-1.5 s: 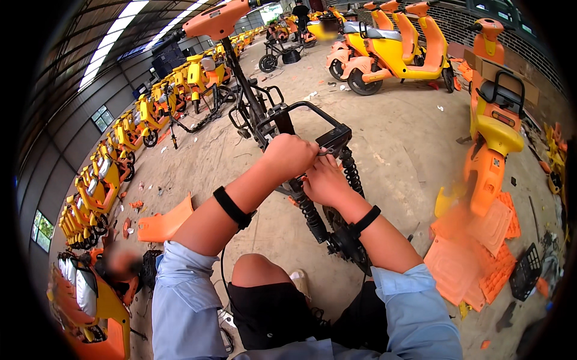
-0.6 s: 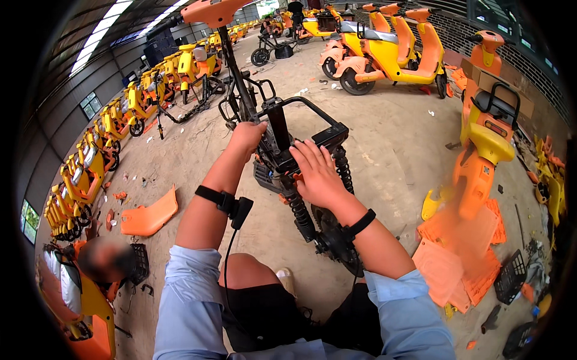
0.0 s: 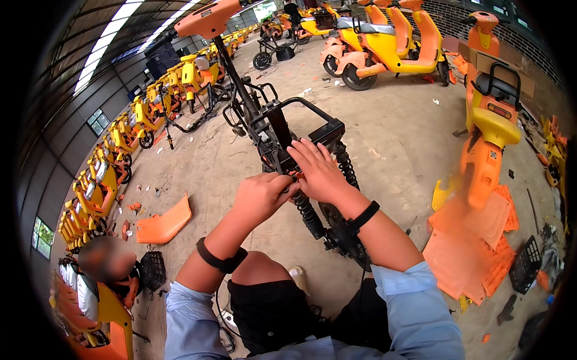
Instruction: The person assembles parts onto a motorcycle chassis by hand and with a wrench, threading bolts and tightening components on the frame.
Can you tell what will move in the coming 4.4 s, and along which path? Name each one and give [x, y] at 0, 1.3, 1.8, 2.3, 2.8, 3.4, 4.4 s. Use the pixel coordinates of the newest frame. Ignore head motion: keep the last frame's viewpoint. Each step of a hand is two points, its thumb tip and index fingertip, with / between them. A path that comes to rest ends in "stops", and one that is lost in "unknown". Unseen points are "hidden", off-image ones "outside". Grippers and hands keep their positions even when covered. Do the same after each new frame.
dark metal wrench: [292, 178] [315, 151] [254, 172] [272, 134] [309, 129] [248, 170] [317, 153]
left hand: [291, 187]/[287, 182] [309, 153]/[306, 147] [250, 179]/[252, 170] [271, 120]/[268, 131] [309, 133]/[299, 135] [243, 174]/[248, 167] [313, 163]/[308, 158]

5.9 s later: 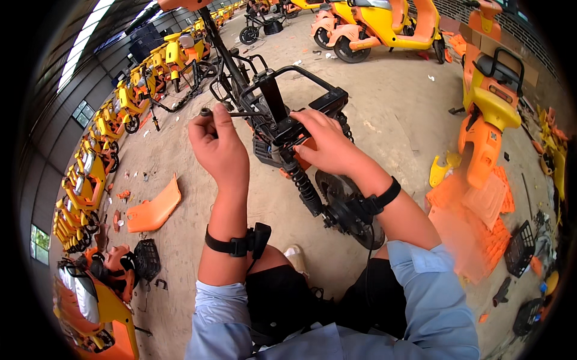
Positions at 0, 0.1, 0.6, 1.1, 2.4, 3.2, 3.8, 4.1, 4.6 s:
dark metal wrench: [233, 114] [242, 132] [330, 129] [311, 124] [298, 122] [265, 129] [243, 134] [250, 121] [293, 91]
left hand: [219, 105]/[217, 120] [254, 127]/[241, 135] [283, 134]/[276, 126] [276, 130]/[278, 124] [275, 129]/[276, 124] [287, 147]/[275, 120] [256, 125]/[270, 126] [256, 110]/[260, 119] [287, 106]/[282, 105]
right hand: [301, 149]/[293, 113] [289, 158]/[280, 117] [314, 120]/[309, 122] [292, 119]/[288, 120] [312, 102]/[311, 112] [250, 181]/[252, 142] [280, 118]/[288, 101] [293, 129]/[295, 112] [292, 137]/[291, 112]

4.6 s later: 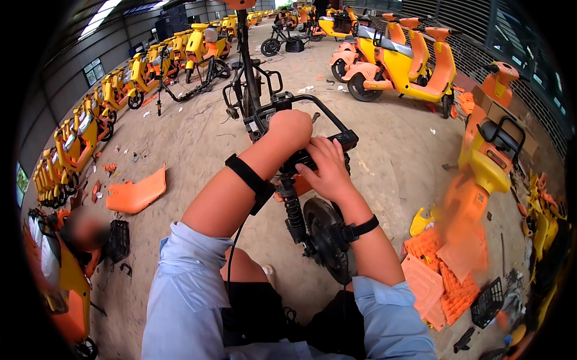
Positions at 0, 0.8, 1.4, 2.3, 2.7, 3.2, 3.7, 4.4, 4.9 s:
dark metal wrench: [311, 121] [283, 174] [255, 149] [314, 173] [261, 172] [240, 147] [332, 173] [324, 148] [318, 147]
left hand: [301, 134]/[296, 132] [293, 179]/[290, 169] [251, 144]/[260, 147] [314, 183]/[310, 177] [257, 183]/[259, 169] [235, 146]/[245, 149] [338, 179]/[333, 165] [290, 163]/[284, 146] [290, 163]/[290, 150]
right hand: [300, 167]/[305, 142] [327, 174]/[333, 151] [287, 177]/[291, 146] [312, 166]/[325, 140] [310, 167]/[327, 139] [309, 170]/[325, 140] [293, 179]/[293, 158] [314, 141]/[309, 145] [313, 141]/[311, 146]

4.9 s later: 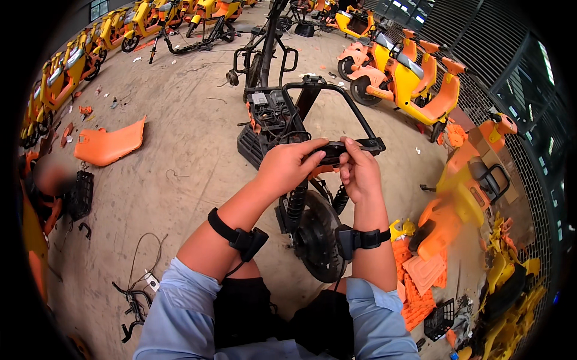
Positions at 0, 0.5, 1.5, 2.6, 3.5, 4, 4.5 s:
dark metal wrench: [352, 147] [355, 154] [348, 157] [345, 147] [333, 147] [339, 137] [336, 144]
right hand: [349, 139]/[343, 143] [372, 160]/[375, 162] [353, 166]/[354, 158] [344, 155]/[350, 147] [334, 146]/[348, 157] [338, 139]/[353, 152] [335, 144]/[350, 147]

